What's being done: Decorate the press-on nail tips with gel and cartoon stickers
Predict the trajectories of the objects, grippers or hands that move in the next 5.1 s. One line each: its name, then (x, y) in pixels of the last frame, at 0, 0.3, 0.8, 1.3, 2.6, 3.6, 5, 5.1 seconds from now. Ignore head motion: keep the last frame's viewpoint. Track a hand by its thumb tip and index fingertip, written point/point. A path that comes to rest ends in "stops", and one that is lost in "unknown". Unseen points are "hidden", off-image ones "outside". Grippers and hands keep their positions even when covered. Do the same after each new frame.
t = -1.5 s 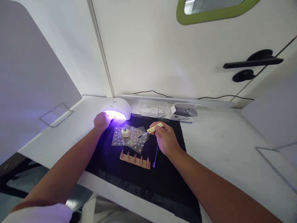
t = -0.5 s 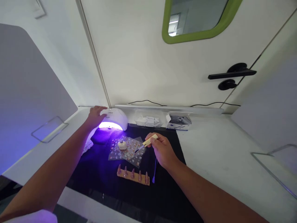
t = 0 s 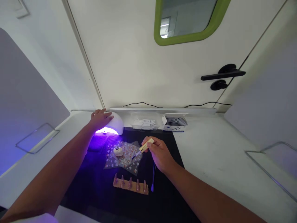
cream gel polish bottle: (118, 151) (118, 151) (118, 151) (115, 151) (116, 156) (116, 159) (113, 153) (113, 153)
gold gel brush cap: (146, 146) (145, 146) (143, 147) (143, 145) (143, 147) (134, 154) (131, 167) (132, 167)
left hand: (111, 116)/(109, 112) (101, 124)/(105, 121) (104, 156)/(108, 145) (117, 152)/(116, 147) (119, 162)/(120, 163) (119, 164)/(121, 162) (117, 157)/(117, 155) (116, 158)/(117, 155)
right hand: (144, 142)/(142, 145) (143, 143)/(141, 147) (141, 144)/(139, 146) (141, 142)/(140, 144) (143, 145)/(140, 146) (130, 155)/(129, 154) (126, 166)/(129, 170) (127, 167)/(130, 171)

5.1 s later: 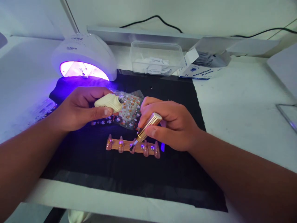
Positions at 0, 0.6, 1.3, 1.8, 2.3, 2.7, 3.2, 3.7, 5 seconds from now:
cream gel polish bottle: (109, 102) (109, 103) (109, 103) (111, 110) (112, 112) (114, 116) (109, 108) stops
gold gel brush cap: (149, 128) (150, 119) (160, 106) (183, 88) (176, 92) (148, 107) (157, 120) (150, 124) (150, 124)
left hand: (116, 112)/(117, 107) (117, 112)/(118, 107) (117, 113)/(118, 109) (117, 119)/(120, 116) (119, 121)/(120, 120) (121, 125)/(124, 123) (117, 117)/(119, 114) stops
right hand: (139, 127)/(145, 133) (142, 116)/(145, 122) (153, 103)/(153, 110) (193, 80)/(174, 86) (181, 86)/(165, 91) (141, 109)/(138, 106) (150, 117)/(149, 122) (141, 123)/(143, 128) (144, 122)/(142, 125)

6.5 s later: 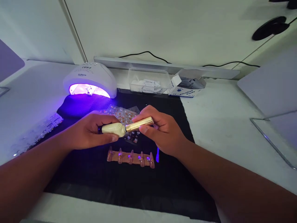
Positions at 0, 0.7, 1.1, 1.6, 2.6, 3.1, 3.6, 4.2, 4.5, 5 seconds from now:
cream gel polish bottle: (114, 129) (109, 124) (110, 125) (110, 125) (110, 125) (111, 128) (114, 129) (111, 129) (109, 126) (109, 126)
gold gel brush cap: (140, 125) (147, 129) (143, 133) (142, 133) (145, 127) (162, 111) (147, 119) (157, 113) (144, 135) (142, 132)
left hand: (119, 137)/(118, 136) (115, 132)/(117, 129) (116, 134)/(119, 129) (117, 134)/(118, 130) (115, 133)/(117, 130) (117, 135)/(119, 134) (119, 136)/(119, 135) (117, 135)/(118, 134) (115, 133)/(117, 132) (115, 133)/(117, 130)
right hand: (136, 126)/(132, 123) (142, 127)/(144, 131) (136, 131)/(140, 136) (136, 130)/(141, 135) (138, 124)/(143, 130) (164, 104)/(156, 108) (142, 117)/(139, 119) (156, 105)/(151, 112) (136, 133)/(138, 136) (136, 129)/(141, 135)

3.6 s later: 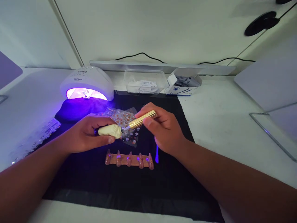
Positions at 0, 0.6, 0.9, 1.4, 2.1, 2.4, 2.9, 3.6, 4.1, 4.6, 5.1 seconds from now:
cream gel polish bottle: (110, 131) (108, 131) (106, 128) (106, 128) (107, 129) (108, 132) (108, 132) (108, 132) (106, 128) stops
gold gel brush cap: (142, 120) (152, 113) (140, 136) (139, 133) (140, 136) (156, 111) (148, 117) (153, 114) (138, 142) (138, 141) (139, 138)
left hand: (116, 138)/(117, 137) (114, 137)/(115, 136) (112, 135)/(114, 134) (112, 136)/(114, 132) (112, 136)/(114, 134) (114, 139)/(114, 139) (115, 139)/(114, 139) (113, 138)/(113, 138) (111, 135)/(113, 133) (113, 136)/(114, 132) (114, 137)/(114, 132)
right hand: (138, 118)/(134, 120) (150, 105)/(146, 112) (131, 133)/(134, 137) (132, 130)/(138, 135) (131, 133)/(136, 138) (156, 102)/(149, 110) (149, 113)/(141, 119) (151, 106)/(146, 114) (130, 142)/(133, 145) (132, 141)/(133, 143) (133, 138)/(133, 140)

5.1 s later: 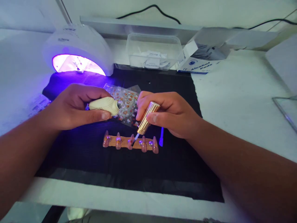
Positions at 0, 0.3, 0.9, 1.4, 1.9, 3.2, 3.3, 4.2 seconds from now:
cream gel polish bottle: (104, 105) (104, 106) (105, 106) (108, 109) (109, 111) (104, 105) stops
gold gel brush cap: (148, 118) (146, 121) (152, 114) (174, 83) (148, 98) (148, 121) stops
left hand: (116, 116)/(116, 111) (114, 116)/(114, 112) (112, 116)/(114, 113) (115, 118)/(117, 117) (116, 120)/(117, 119) (113, 114)/(114, 112) stops
right hand: (140, 118)/(139, 121) (141, 120)/(139, 125) (144, 113)/(143, 115) (175, 74)/(163, 81) (143, 98)/(137, 99) (138, 121)/(143, 128) (139, 120)/(144, 128) (140, 117)/(143, 126)

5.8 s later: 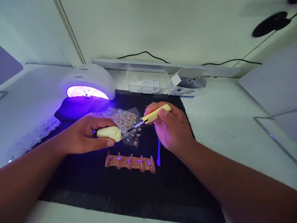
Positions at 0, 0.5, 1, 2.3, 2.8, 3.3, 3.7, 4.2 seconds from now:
gold gel brush cap: (156, 114) (136, 127) (154, 115) (143, 137) (142, 140) (154, 122) (155, 115) (137, 127)
left hand: (114, 141)/(115, 141) (116, 141)/(117, 140) (113, 138)/(113, 137) (112, 137)/(113, 135) (113, 137)/(116, 134) (114, 138)/(115, 138) (115, 140)/(115, 139) (115, 141)/(116, 140)
right hand: (157, 108)/(149, 113) (131, 129)/(128, 128) (153, 107)/(147, 116) (135, 136)/(137, 139) (137, 139)/(137, 142) (152, 117)/(147, 123) (156, 109)/(148, 113) (133, 128)/(129, 126)

